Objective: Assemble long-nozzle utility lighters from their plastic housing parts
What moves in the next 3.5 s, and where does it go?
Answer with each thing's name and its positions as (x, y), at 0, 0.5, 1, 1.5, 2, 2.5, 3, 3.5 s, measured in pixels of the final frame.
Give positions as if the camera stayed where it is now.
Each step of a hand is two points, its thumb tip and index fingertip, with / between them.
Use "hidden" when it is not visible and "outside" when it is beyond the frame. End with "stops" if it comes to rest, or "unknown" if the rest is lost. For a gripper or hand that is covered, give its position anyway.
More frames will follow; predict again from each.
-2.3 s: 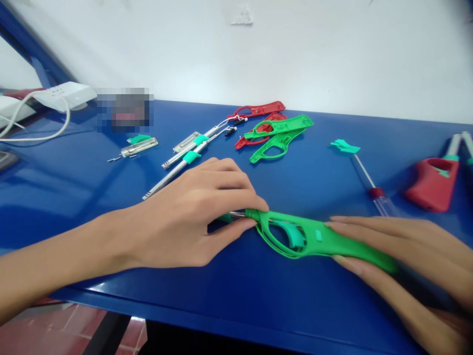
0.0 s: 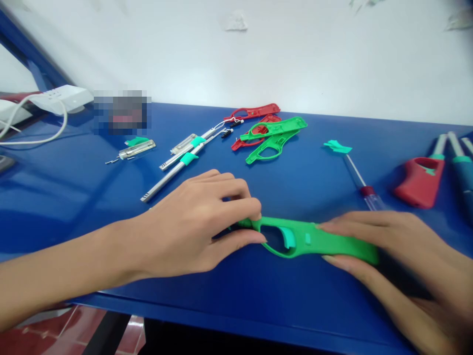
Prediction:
green long-nozzle utility lighter: (285, 237) (284, 235) (285, 236) (286, 243) (282, 232) (285, 230) (286, 226) (286, 226)
left hand: (262, 235)/(254, 225) (261, 231)/(262, 224) (266, 238)/(272, 220) (270, 243)/(260, 237) (252, 229)/(266, 212) (252, 222)/(271, 205) stops
right hand: (321, 271)/(313, 232) (342, 273)/(325, 240) (352, 278)/(313, 249) (335, 276)/(310, 242) (355, 277)/(336, 241) (363, 280)/(351, 246) (354, 270)/(351, 236) (373, 279)/(351, 245)

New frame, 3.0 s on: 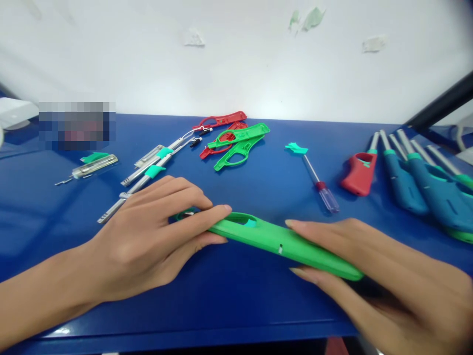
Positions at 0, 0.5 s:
right hand: (306, 262)/(298, 232) (322, 267)/(298, 240)

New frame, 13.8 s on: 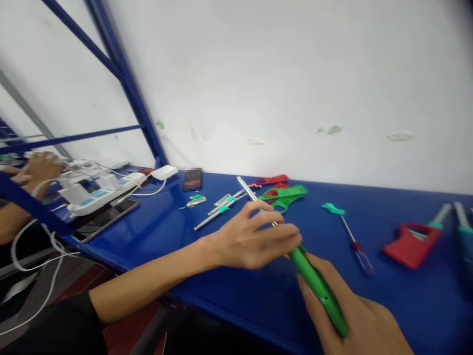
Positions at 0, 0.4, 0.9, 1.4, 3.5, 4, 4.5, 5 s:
green long-nozzle utility lighter: (296, 254) (307, 264) (309, 266) (311, 263) (300, 255) (310, 249) (314, 254) (297, 238)
left hand: (292, 247)/(300, 241) (311, 275)/(321, 254) (324, 288)/(326, 269) (326, 285)/(321, 276) (313, 273)/(325, 273) (296, 274)/(323, 271) (320, 219)/(335, 237) (308, 209)/(305, 222)
right hand: (310, 287)/(297, 261) (313, 283)/(300, 252) (312, 284)/(296, 253) (314, 286)/(294, 250) unknown

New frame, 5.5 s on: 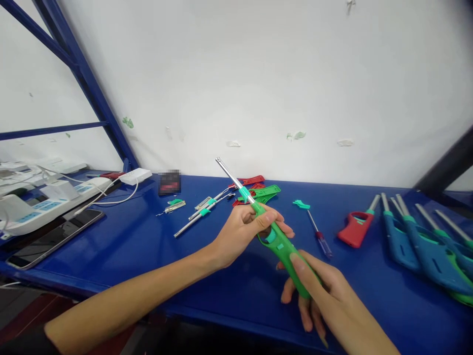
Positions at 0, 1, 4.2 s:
green long-nozzle utility lighter: (274, 237) (276, 235) (292, 245)
left hand: (283, 211)/(284, 223) (265, 200)/(271, 203) (295, 256)/(272, 228)
right hand: (287, 255)/(286, 289) (288, 258)/(293, 293) (308, 248)/(283, 241)

